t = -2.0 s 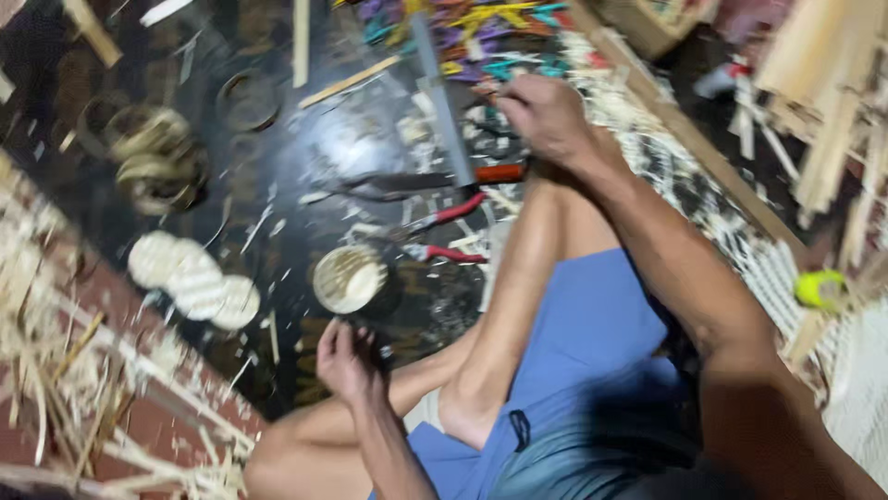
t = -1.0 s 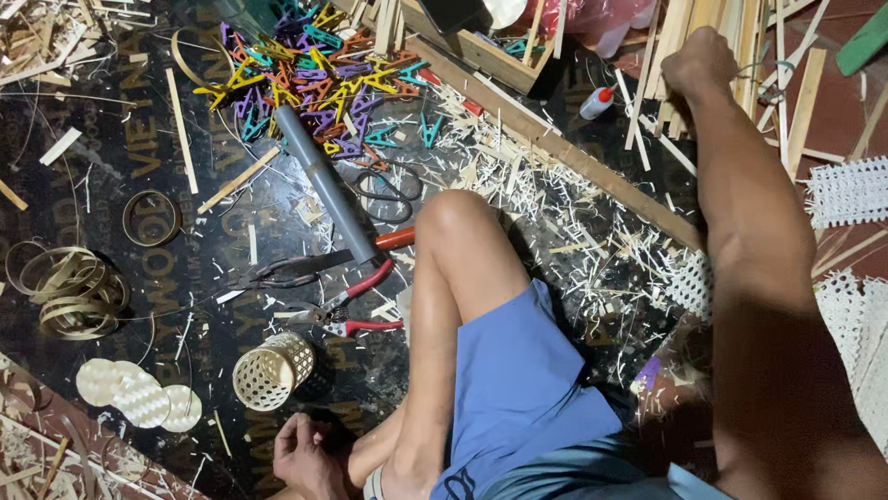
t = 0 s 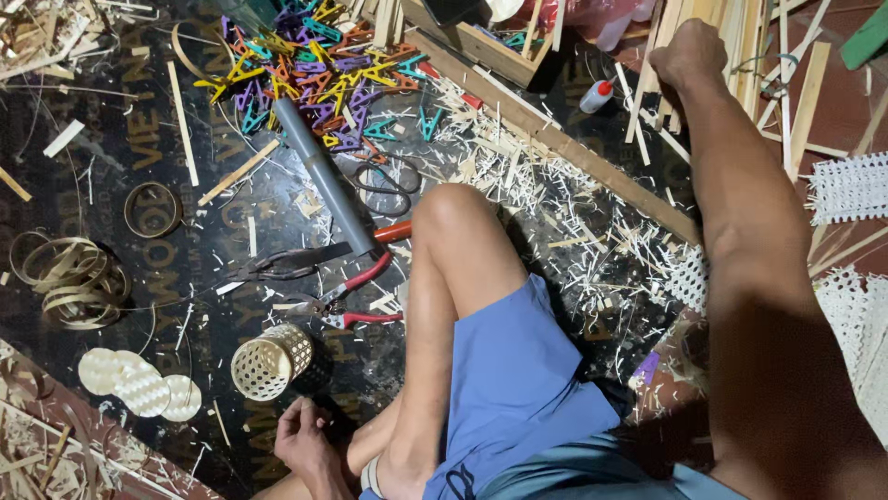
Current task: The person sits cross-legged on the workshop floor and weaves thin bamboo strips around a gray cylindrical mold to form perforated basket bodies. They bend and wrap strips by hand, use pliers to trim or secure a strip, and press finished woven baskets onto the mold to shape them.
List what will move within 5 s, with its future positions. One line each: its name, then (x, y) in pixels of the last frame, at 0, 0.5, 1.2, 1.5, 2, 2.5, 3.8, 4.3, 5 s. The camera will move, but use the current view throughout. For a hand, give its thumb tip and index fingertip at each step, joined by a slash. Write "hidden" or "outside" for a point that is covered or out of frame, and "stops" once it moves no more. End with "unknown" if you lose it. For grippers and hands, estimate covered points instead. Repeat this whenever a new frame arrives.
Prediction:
bunch of long bamboo strips: hidden hidden (702, 38) (701, 41) (653, 100) (341, 281) (221, 395) (95, 494) outside
left hand: (306, 401)/(306, 400) (308, 400)/(306, 398) (310, 396)/(309, 395) (314, 397)/(314, 395) (361, 403)/(358, 394) (340, 330)/(352, 294) (240, 422)/(237, 395) outside outside/(210, 481)
right hand: (646, 54)/(673, 44) (638, 55)/(664, 65) (684, 53)/(689, 54) (688, 48)/(688, 51) (638, 178)/(637, 158) (463, 394)/(455, 377) (376, 433)/(354, 423) (248, 482)/(235, 473) (250, 460)/(249, 443)

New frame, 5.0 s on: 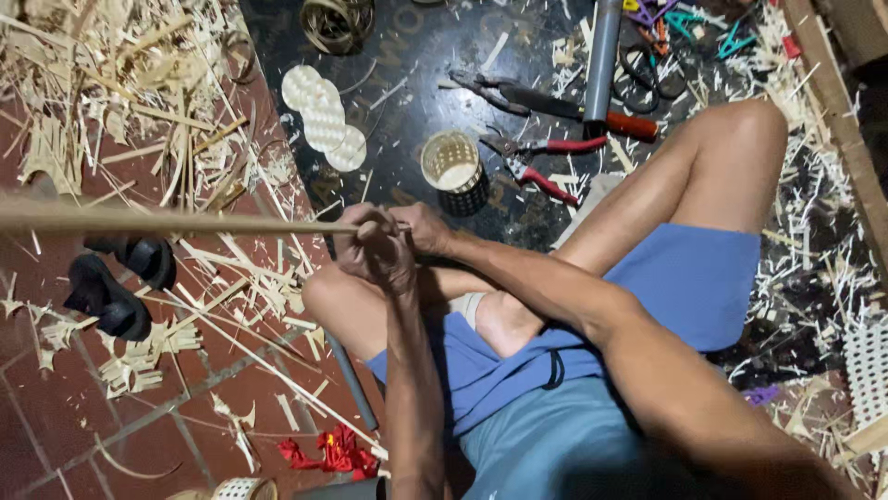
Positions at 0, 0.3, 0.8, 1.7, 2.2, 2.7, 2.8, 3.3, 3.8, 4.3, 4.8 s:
bunch of long bamboo strips: (236, 222) (219, 211) (365, 51) (449, 53) (368, 142) (471, 109) (484, 112) (437, 118) (393, 154) (354, 186) (343, 161)
marked bamboo measuring stick: hidden hidden hidden hidden hidden hidden (669, 176) (465, 152) hidden hidden hidden
left hand: (368, 228)/(378, 215) (338, 217)/(351, 205) (388, 115)/(421, 103) (501, 117)/(515, 122) (486, 184)/(490, 189) (470, 115)/(488, 104) (476, 104)/(497, 96) (433, 127)/(459, 115) (403, 132)/(423, 136) (372, 210)/(370, 200) (380, 202)/(378, 186)
right hand: (378, 236)/(381, 224) (385, 244)/(394, 241) (481, 272)/(505, 277) (613, 165)/(603, 142) unknown

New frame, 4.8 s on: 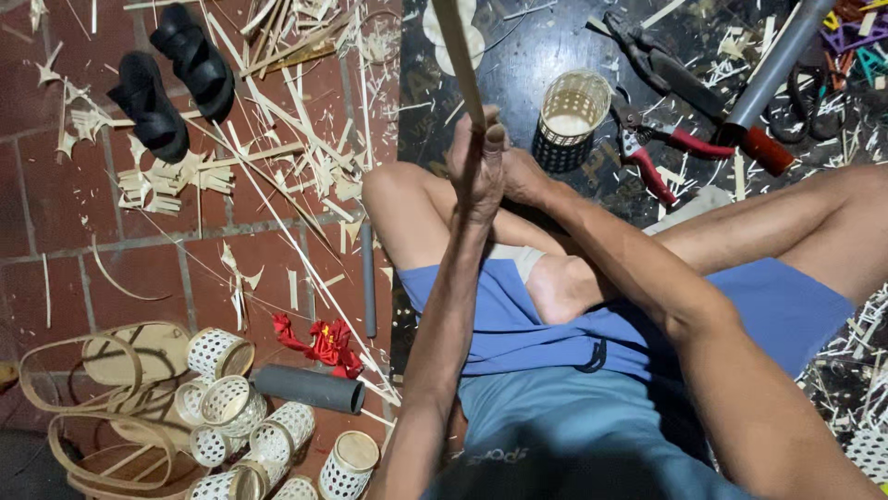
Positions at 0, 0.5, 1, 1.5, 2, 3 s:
red-handled pruning shears: (652, 146) (652, 146) (652, 146) (652, 146) (639, 145) (684, 105)
bunch of long bamboo strips: (461, 69) (472, 142) (312, 59) (618, 9) (632, 31) (770, 60)
marked bamboo measuring stick: hidden hidden hidden hidden (474, 94) (521, 57)
left hand: (494, 127)/(494, 111) (473, 139)/(486, 134) (466, 153)/(473, 144) (604, 46)/(607, 20) (620, 39)/(621, 33) (648, 64)/(654, 64)
right hand: (477, 172)/(478, 167) (477, 172)/(472, 163) (477, 177)/(468, 169) (504, 187)/(510, 178) (634, 167)/(656, 129) (650, 133)/(673, 104)

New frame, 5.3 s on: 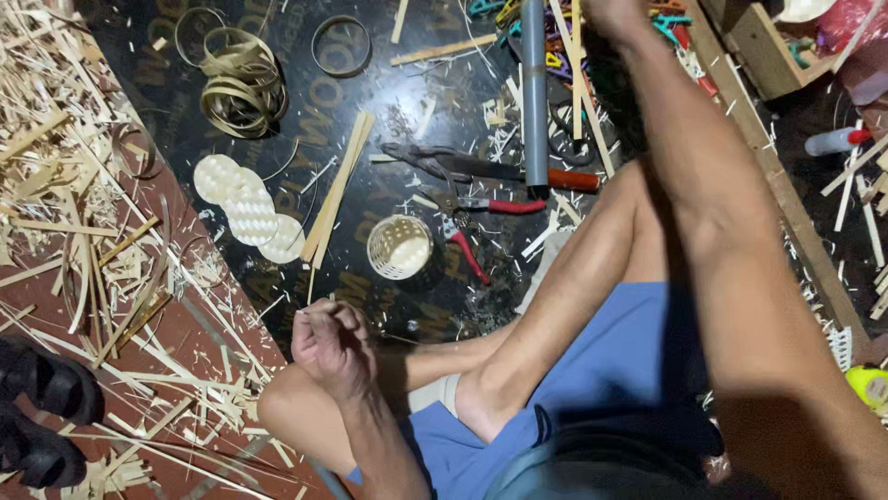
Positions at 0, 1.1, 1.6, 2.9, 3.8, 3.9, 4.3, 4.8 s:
bunch of long bamboo strips: (580, 76) (605, 81) (362, 193) (362, 227) (376, 305) (359, 314) (374, 309) (400, 191)
left hand: (315, 317)/(332, 311) (355, 282)/(364, 266) (349, 230)/(338, 195) (386, 289)/(368, 267) (379, 306)/(364, 292) (374, 311)/(356, 295) (373, 295)/(354, 281) (405, 230)/(372, 210)
right hand: (572, 15)/(584, 21) (596, 83)/(597, 82) (426, 241)/(420, 231) (378, 268)/(381, 274) (355, 297)/(363, 287) (352, 303)/(355, 293) (350, 310)/(350, 293) (340, 312)/(350, 317)

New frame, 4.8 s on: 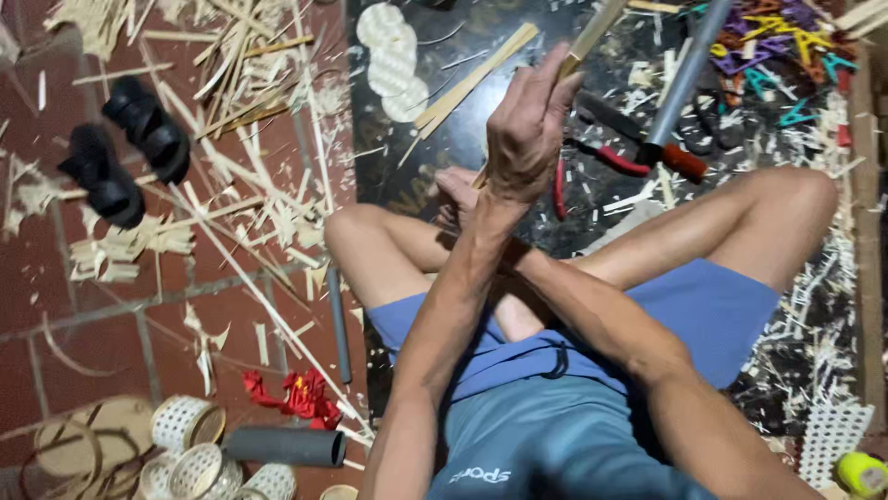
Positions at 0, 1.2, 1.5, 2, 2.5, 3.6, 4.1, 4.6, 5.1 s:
red-handled pruning shears: (583, 160) (626, 139) (626, 135) (596, 126) (593, 127) (578, 178) stops
bunch of long bamboo strips: (569, 67) (573, 86) (575, 82) (569, 94) (482, 103) (475, 62) stops
marked bamboo measuring stick: hidden (442, 113) (445, 109) (455, 109) hidden (477, 110) (556, 177) outside hidden
left hand: (571, 86)/(559, 49) (581, 82)/(579, 79) (579, 80)/(577, 77) (575, 83)/(580, 83) (579, 61)/(579, 51) (386, 46)/(392, 50) (517, 108)/(538, 108) (540, 235)/(543, 235) (704, 134)/(685, 113)
right hand: (431, 180)/(432, 193) (605, 161)/(609, 142) (600, 159)/(605, 138) (575, 146)/(593, 111) (573, 146)/(592, 137) (538, 43)/(532, 56) (587, 246)/(579, 239) outside outside/(875, 59)

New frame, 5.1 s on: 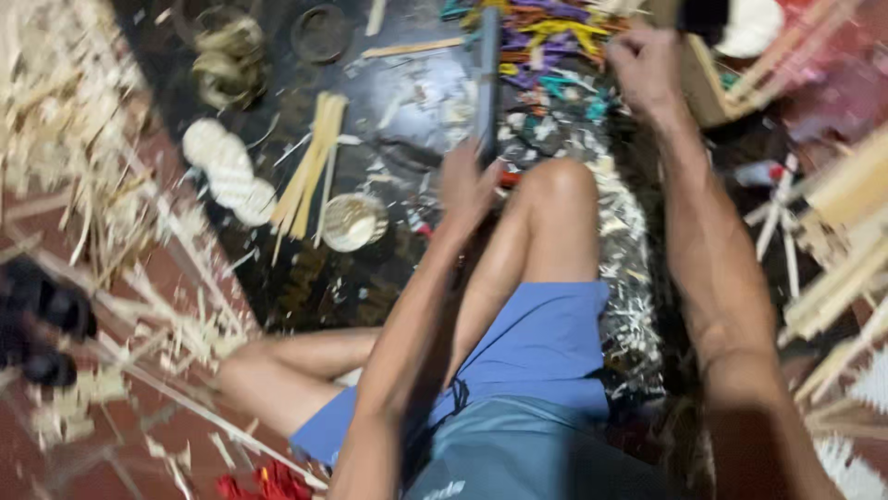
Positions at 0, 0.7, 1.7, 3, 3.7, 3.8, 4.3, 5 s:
gray pipe mold: (488, 86) (309, 208) (194, 286) (227, 232) (238, 238) (240, 241) (233, 273) (278, 307)
short bamboo splint: hidden (311, 221) (161, 311) (215, 274) (237, 299) (238, 300) (215, 346) hidden
thin flat bamboo strip: hidden hidden (315, 134) (294, 155) (300, 198) (302, 201) (291, 294) (263, 337)
left hand: (502, 157)/(483, 139) (294, 240)/(317, 220) (122, 308)/(160, 254) (195, 276)/(215, 239) (192, 296)/(224, 244) (196, 298)/(231, 249) (171, 344)/(223, 291) (199, 387)/(270, 347)
right hand: (625, 38)/(620, 43) (324, 144)/(348, 138) (311, 133)/(315, 134) (300, 121)/(307, 118) (300, 185)/(311, 177) (304, 187)/(313, 178) (359, 240)/(363, 232) (238, 220)/(243, 215)

